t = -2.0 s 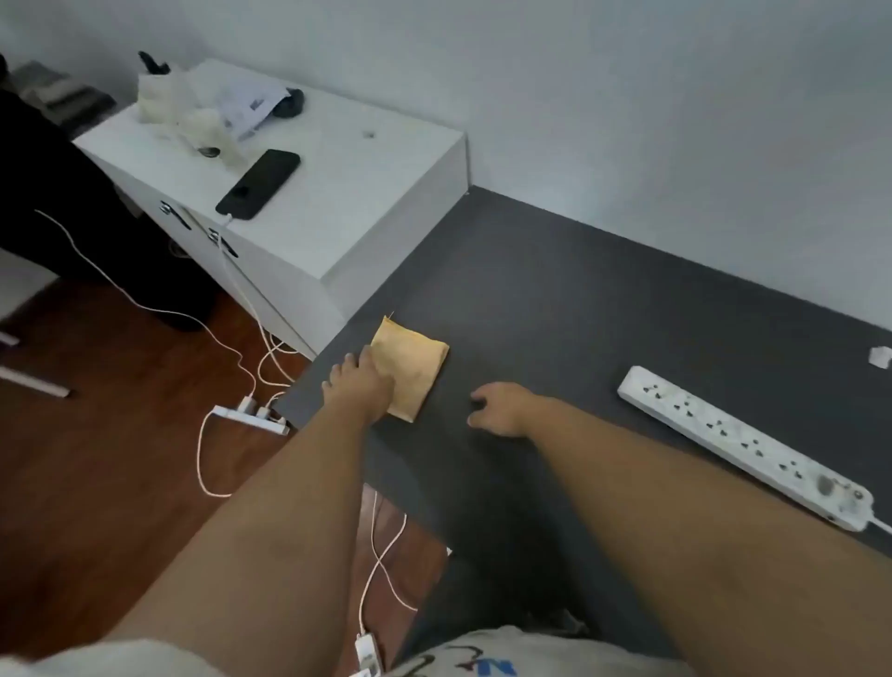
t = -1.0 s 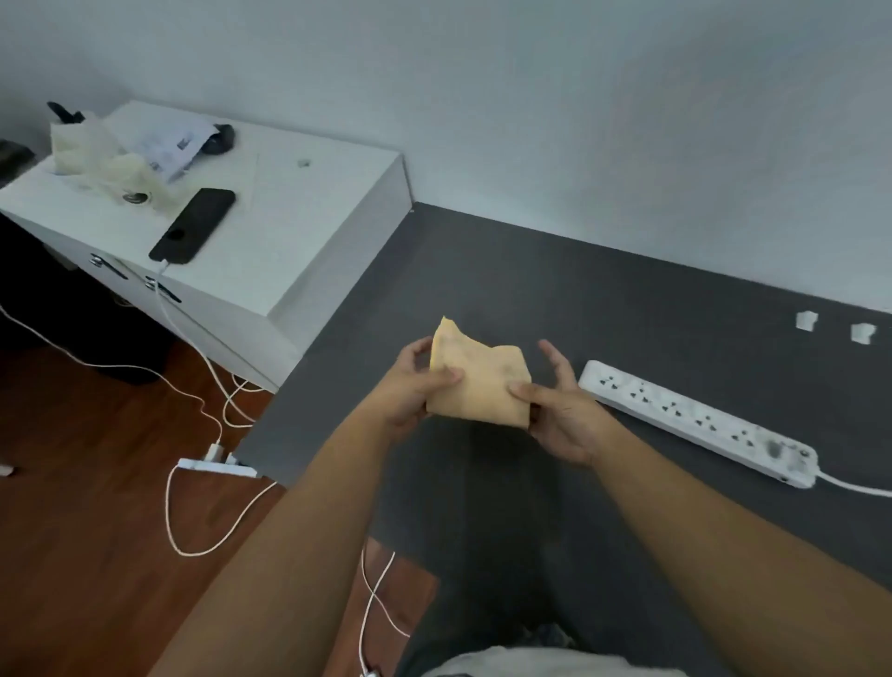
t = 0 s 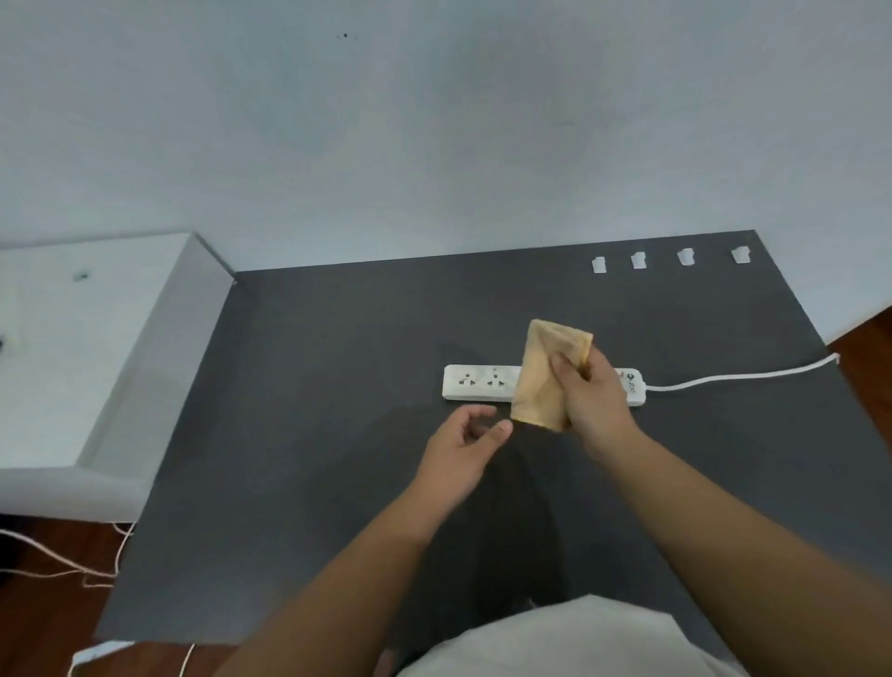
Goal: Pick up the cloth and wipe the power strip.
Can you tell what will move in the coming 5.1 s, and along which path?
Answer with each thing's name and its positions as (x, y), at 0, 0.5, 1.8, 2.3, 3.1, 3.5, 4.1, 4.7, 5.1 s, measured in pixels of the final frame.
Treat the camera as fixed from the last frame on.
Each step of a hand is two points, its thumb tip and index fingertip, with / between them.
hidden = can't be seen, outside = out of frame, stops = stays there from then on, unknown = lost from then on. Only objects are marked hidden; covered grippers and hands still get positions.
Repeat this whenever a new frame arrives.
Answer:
yellow cloth: (549, 374) (465, 392) (490, 395) (490, 422) (505, 369) (526, 389) (534, 403) (550, 411) (593, 380)
white power strip with cord: (513, 384) (513, 384) (534, 374) (536, 378) (542, 376) (552, 372) (561, 376) stops
left hand: (508, 424)/(501, 414) (438, 403)/(429, 357) (449, 402)/(451, 360) (450, 403)/(453, 360) (457, 403)/(465, 358) (491, 399)/(495, 356) stops
right hand: (555, 354)/(550, 343) (468, 380)/(460, 381) (497, 397)/(496, 386) (499, 421)/(492, 409) (520, 375)/(508, 360) (539, 393)/(531, 380) (545, 410)/(537, 393) (560, 413)/(555, 400) (606, 387)/(602, 376)

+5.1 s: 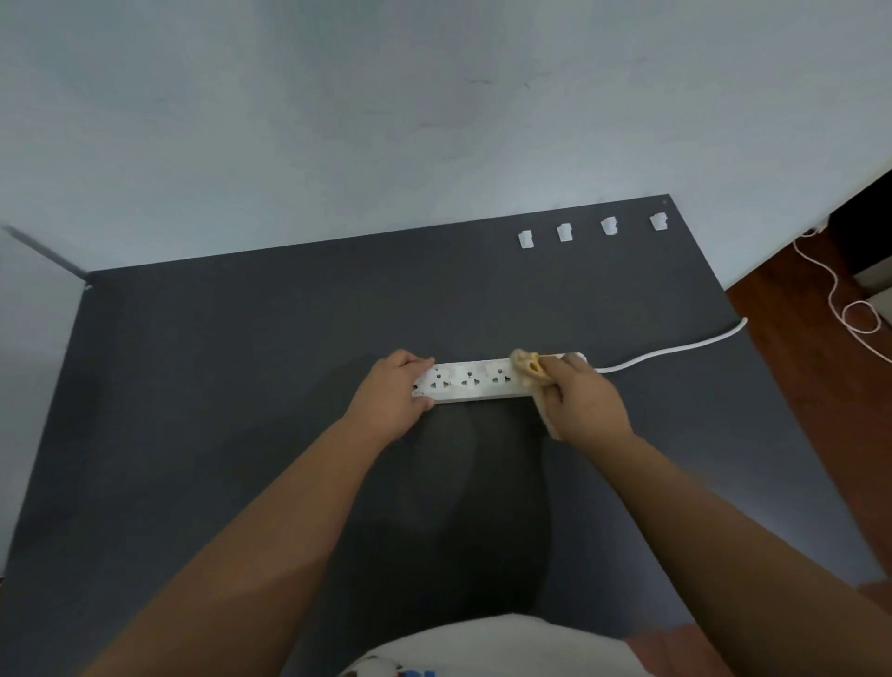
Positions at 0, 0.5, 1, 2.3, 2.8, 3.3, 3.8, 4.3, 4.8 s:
yellow cloth: (531, 371) (513, 398) (578, 343) (558, 354) (527, 362) (479, 371) (453, 391) (562, 381) (599, 414)
right hand: (544, 380)/(539, 366) (531, 412)/(520, 391) (596, 371)/(591, 349) (578, 369)/(567, 356) (551, 383)/(537, 363) (503, 389)/(484, 364) (476, 404)/(459, 375) (590, 397)/(572, 370) (620, 414)/(605, 415)

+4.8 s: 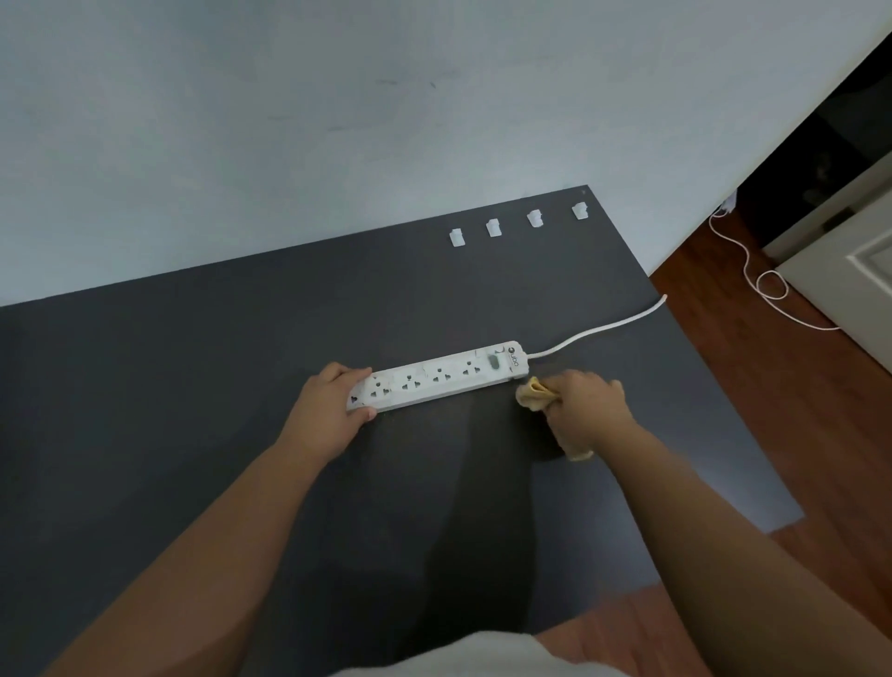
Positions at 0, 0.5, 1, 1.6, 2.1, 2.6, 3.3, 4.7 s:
yellow cloth: (539, 399) (566, 390) (543, 369) (546, 351) (587, 338) (671, 304) (662, 312) (506, 386)
white power strip with cord: (436, 377) (438, 379) (422, 385) (418, 386) (412, 385) (422, 382) (425, 382) (412, 384)
left hand: (372, 408)/(367, 366) (371, 411)/(365, 367) (513, 378)/(504, 339) (516, 380)/(502, 339) (511, 384)/(516, 341) (513, 384)/(520, 342) (513, 381)/(521, 339) (438, 409)/(419, 349)
right hand: (558, 397)/(545, 400) (578, 385)/(571, 384) (551, 364)/(542, 369) (566, 360)/(543, 355) (605, 354)/(592, 339) (683, 327)/(672, 307) (674, 315)/(663, 309) (520, 399)/(509, 357)

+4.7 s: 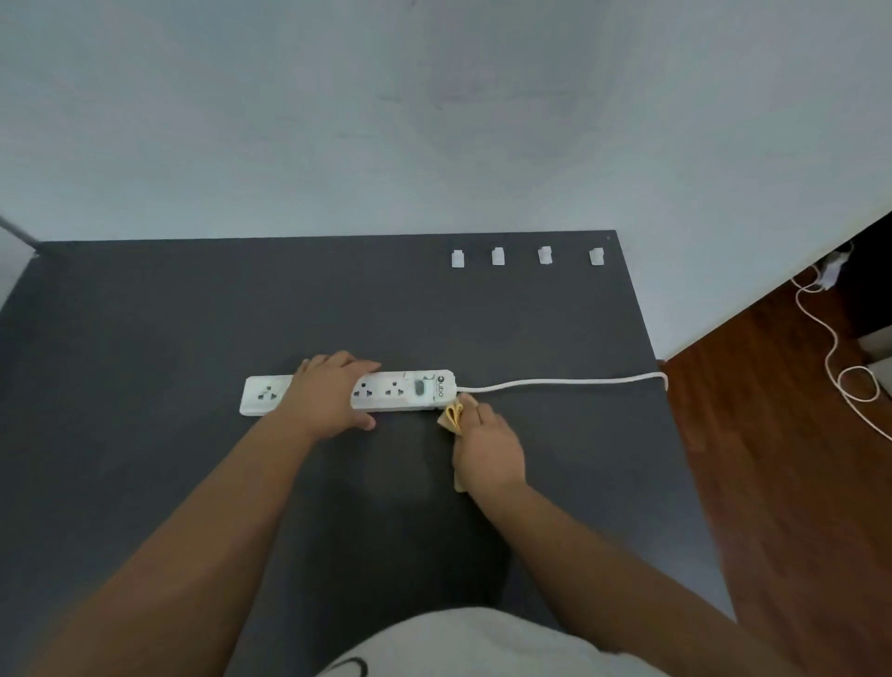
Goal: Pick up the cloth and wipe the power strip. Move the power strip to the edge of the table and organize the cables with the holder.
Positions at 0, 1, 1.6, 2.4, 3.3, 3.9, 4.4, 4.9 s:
yellow cloth: (454, 419) (381, 407) (370, 408) (335, 427) (115, 418) (89, 454) (66, 500) (20, 492)
white power strip with cord: (357, 392) (332, 331) (338, 336) (337, 350) stops
left hand: (375, 424)/(379, 360) (334, 346)/(342, 295) (338, 347)/(347, 299) (336, 363)/(343, 319) (130, 421)/(116, 394) (5, 442)/(34, 451) (8, 485)/outside (117, 436)/(84, 398)
right hand: (463, 436)/(467, 390) (391, 428)/(393, 400) (377, 411)/(373, 407) (334, 407)/(337, 389) (105, 403)/(118, 408) (120, 402)/(120, 404) (117, 475)/(98, 458) (237, 404)/(221, 367)

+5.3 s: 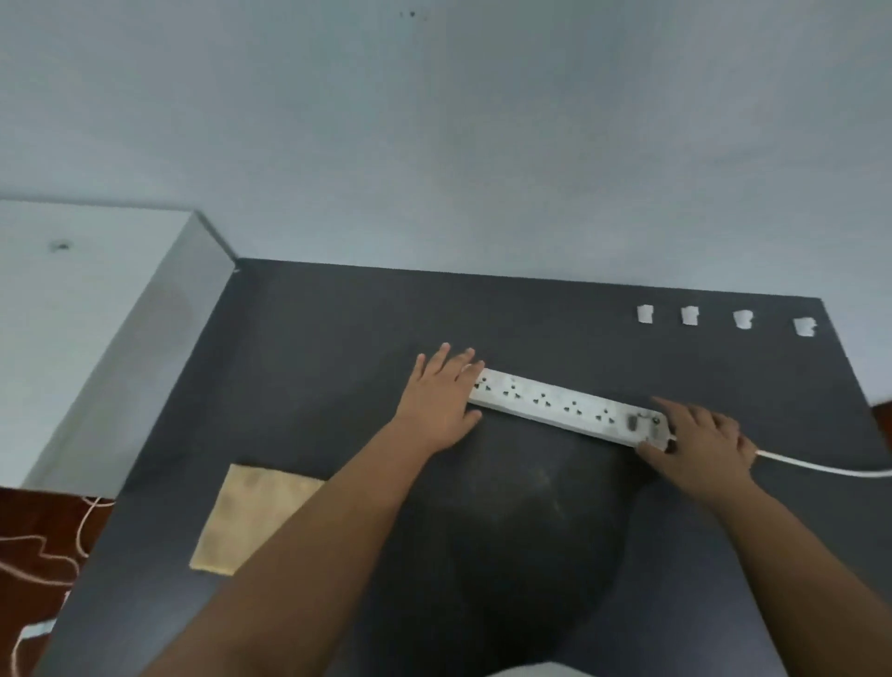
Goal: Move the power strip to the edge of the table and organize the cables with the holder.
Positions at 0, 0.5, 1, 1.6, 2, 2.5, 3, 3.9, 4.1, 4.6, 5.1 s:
white power strip with cord: (557, 406) (546, 371) (503, 302) (488, 293) (479, 294) (464, 296) stops
left hand: (479, 409)/(482, 355) (458, 374)/(471, 336) (425, 295)/(433, 273) (577, 322)/(569, 281) (598, 319)/(577, 283) (654, 311)/(651, 315) (651, 307)/(652, 311) (696, 301)/(691, 309) (693, 306)/(690, 308) (758, 314)/(745, 309) (751, 306)/(740, 313)
right hand: (640, 444)/(655, 403) (668, 396)/(669, 397) (603, 310)/(603, 315) (593, 297)/(598, 298) (690, 337)/(688, 344) (689, 337)/(688, 347) (694, 313)/(702, 327) (728, 316)/(724, 319) (732, 310)/(745, 303) (799, 329)/(801, 338) (799, 315)/(813, 324)

